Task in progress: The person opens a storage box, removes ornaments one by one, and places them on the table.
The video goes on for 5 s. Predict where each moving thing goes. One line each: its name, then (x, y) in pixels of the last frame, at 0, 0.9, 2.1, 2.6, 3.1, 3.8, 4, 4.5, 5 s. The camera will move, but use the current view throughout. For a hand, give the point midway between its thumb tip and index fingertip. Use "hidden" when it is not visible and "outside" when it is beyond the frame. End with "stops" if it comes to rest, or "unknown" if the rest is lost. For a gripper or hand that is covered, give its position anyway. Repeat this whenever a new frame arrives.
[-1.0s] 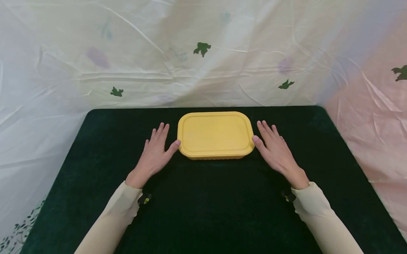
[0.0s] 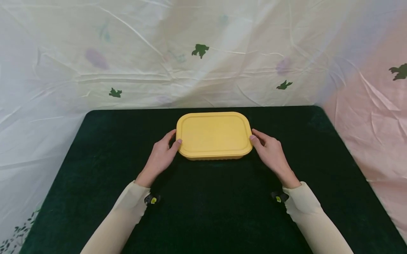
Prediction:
yellow plastic lid: (214, 134) (215, 133) (213, 130) (207, 133) (199, 136) (183, 141) (178, 143) (165, 148) (153, 152)
left hand: (179, 134) (178, 133) (173, 130) (166, 133) (157, 135) (141, 141) (136, 143) (123, 148) (111, 151)
right hand: (252, 132) (251, 131) (252, 128) (248, 132) (241, 135) (226, 140) (221, 141) (207, 147) (195, 152)

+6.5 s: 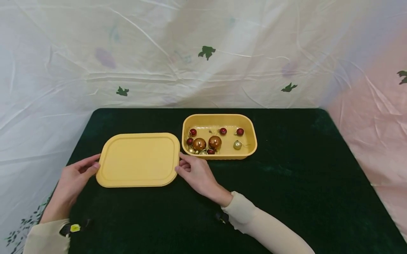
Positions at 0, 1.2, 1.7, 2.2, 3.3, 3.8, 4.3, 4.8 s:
left hand: (102, 158) (107, 163) (106, 160) (120, 147) (175, 140) (186, 138) unknown
right hand: (177, 160) (178, 167) (179, 167) (185, 168) (216, 150) (219, 141) (215, 137) (213, 138)

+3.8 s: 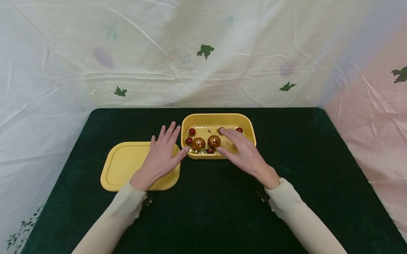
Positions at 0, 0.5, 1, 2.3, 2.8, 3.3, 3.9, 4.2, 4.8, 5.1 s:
large copper bauble: (214, 142) (214, 142) (214, 141) (219, 134) (226, 133) (242, 128) (261, 126) (267, 129) (265, 138) (264, 143)
right hand: (219, 140) (215, 137) (212, 137) (219, 133) (228, 132) (244, 127) (264, 124) (270, 127) (268, 136) (267, 140)

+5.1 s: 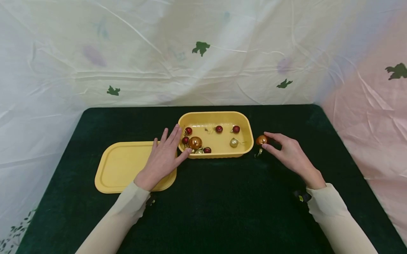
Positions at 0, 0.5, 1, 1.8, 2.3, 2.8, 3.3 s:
right hand: (265, 138) (263, 141) (263, 142) (250, 135) (216, 134) (201, 133) (195, 136)

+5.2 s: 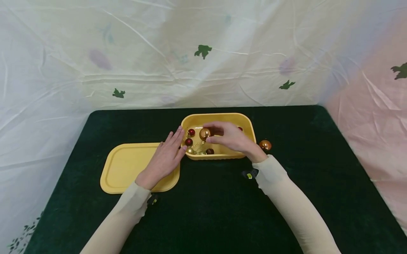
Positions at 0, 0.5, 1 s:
large copper bauble: (205, 135) (212, 133) (224, 133)
right hand: (205, 133) (212, 131) (224, 131)

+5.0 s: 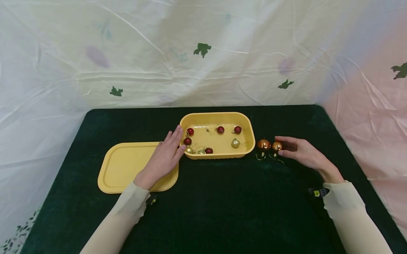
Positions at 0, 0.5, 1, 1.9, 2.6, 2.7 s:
right hand: (278, 144) (282, 137) (280, 130) (233, 137) (212, 143) (211, 144)

